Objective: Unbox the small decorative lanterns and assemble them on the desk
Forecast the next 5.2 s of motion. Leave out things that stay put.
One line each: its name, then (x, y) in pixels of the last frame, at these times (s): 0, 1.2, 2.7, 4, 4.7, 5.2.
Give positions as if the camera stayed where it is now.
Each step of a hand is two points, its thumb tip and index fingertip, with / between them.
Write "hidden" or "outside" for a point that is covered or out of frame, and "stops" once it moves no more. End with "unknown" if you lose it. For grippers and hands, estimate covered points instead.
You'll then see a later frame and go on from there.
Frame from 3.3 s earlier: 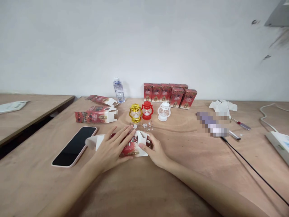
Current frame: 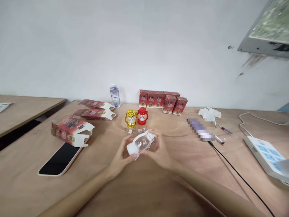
white mini lantern: (141, 143) (130, 144) (126, 146) (123, 144) (126, 148) (127, 151)
thin wire lantern handle: hidden (147, 140) (151, 131) (155, 130) stops
left hand: (138, 154)/(135, 138) (123, 140)/(123, 140) (131, 148)/(132, 143) (129, 147)/(127, 139) (131, 150)/(131, 143) (131, 151)/(133, 148)

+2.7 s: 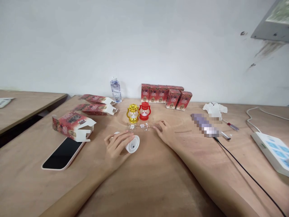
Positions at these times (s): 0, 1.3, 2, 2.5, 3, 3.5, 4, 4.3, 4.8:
small white battery cover: (134, 145) (131, 140) (135, 143) (137, 146) (138, 147) (139, 143) (155, 124) stops
left hand: (133, 144)/(134, 138) (131, 142)/(129, 134) (133, 145)/(133, 139) (133, 147)/(136, 143) (134, 147)/(137, 143) (133, 144)/(135, 141) (134, 145)/(133, 140) (133, 145)/(133, 141) (133, 145)/(134, 143)
right hand: (155, 127)/(155, 127) (161, 124)/(158, 124) (149, 133)/(148, 132) (139, 144)/(139, 146) (137, 144)/(140, 147) (143, 139)/(144, 143) (158, 121)/(158, 123) (140, 140)/(140, 142) (134, 146)/(136, 149)

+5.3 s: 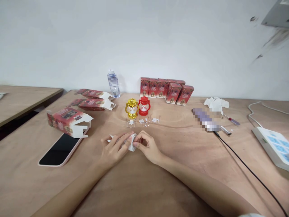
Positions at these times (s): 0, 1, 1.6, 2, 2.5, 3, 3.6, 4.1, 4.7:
white mini lantern: (127, 142) (127, 140) (127, 138) (129, 136) (127, 133) (163, 98) (158, 103) (156, 104) (156, 104)
left hand: (130, 141)/(133, 139) (131, 140)/(133, 137) (131, 138)/(131, 136) (131, 135)/(132, 133) (129, 133)/(132, 129) (168, 106)/(168, 110) (165, 112)/(168, 116) (154, 137)/(159, 136) (155, 137)/(159, 137)
right hand: (132, 142)/(135, 144) (134, 140)/(135, 142) (138, 136)/(137, 139) (144, 130)/(144, 129) (137, 155)/(140, 152) (135, 158)/(140, 153) (132, 166)/(140, 157) (137, 158)/(142, 160) (138, 160)/(144, 160)

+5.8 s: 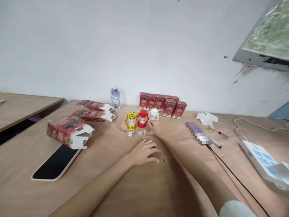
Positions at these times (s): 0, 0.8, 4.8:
left hand: (160, 161)/(161, 152) (148, 186)/(156, 170) unknown
right hand: (149, 122)/(150, 126) (188, 149)/(183, 153) unknown

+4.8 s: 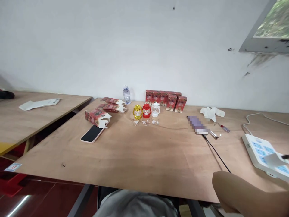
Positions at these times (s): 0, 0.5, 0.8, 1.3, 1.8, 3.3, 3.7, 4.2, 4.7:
red lantern carton: (171, 102) (171, 102) (171, 102) (171, 102) (171, 102) (175, 116) (145, 131) (137, 124) (139, 125)

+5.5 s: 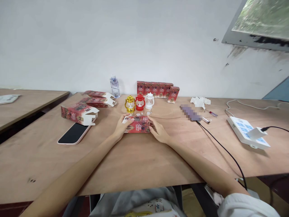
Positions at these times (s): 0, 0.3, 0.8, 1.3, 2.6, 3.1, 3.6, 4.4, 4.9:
red lantern carton: (137, 124) (137, 125) (137, 125) (136, 122) (142, 122) (140, 119) (143, 120) (150, 121) (152, 117)
left hand: (134, 119)/(130, 115) (134, 120)/(131, 116) (133, 118)/(130, 116) (130, 116)/(128, 116) (141, 129)/(134, 117) (139, 126)/(132, 116) (138, 127)/(134, 114) (144, 133)/(145, 121) (143, 131)/(141, 117)
right hand: (150, 128)/(147, 116) (149, 131)/(146, 119) (155, 128)/(152, 121) (150, 124)/(150, 127) (154, 123)/(154, 122) (180, 105)/(179, 108) (178, 107)/(177, 105) (155, 119)/(156, 117) (156, 119)/(160, 116)

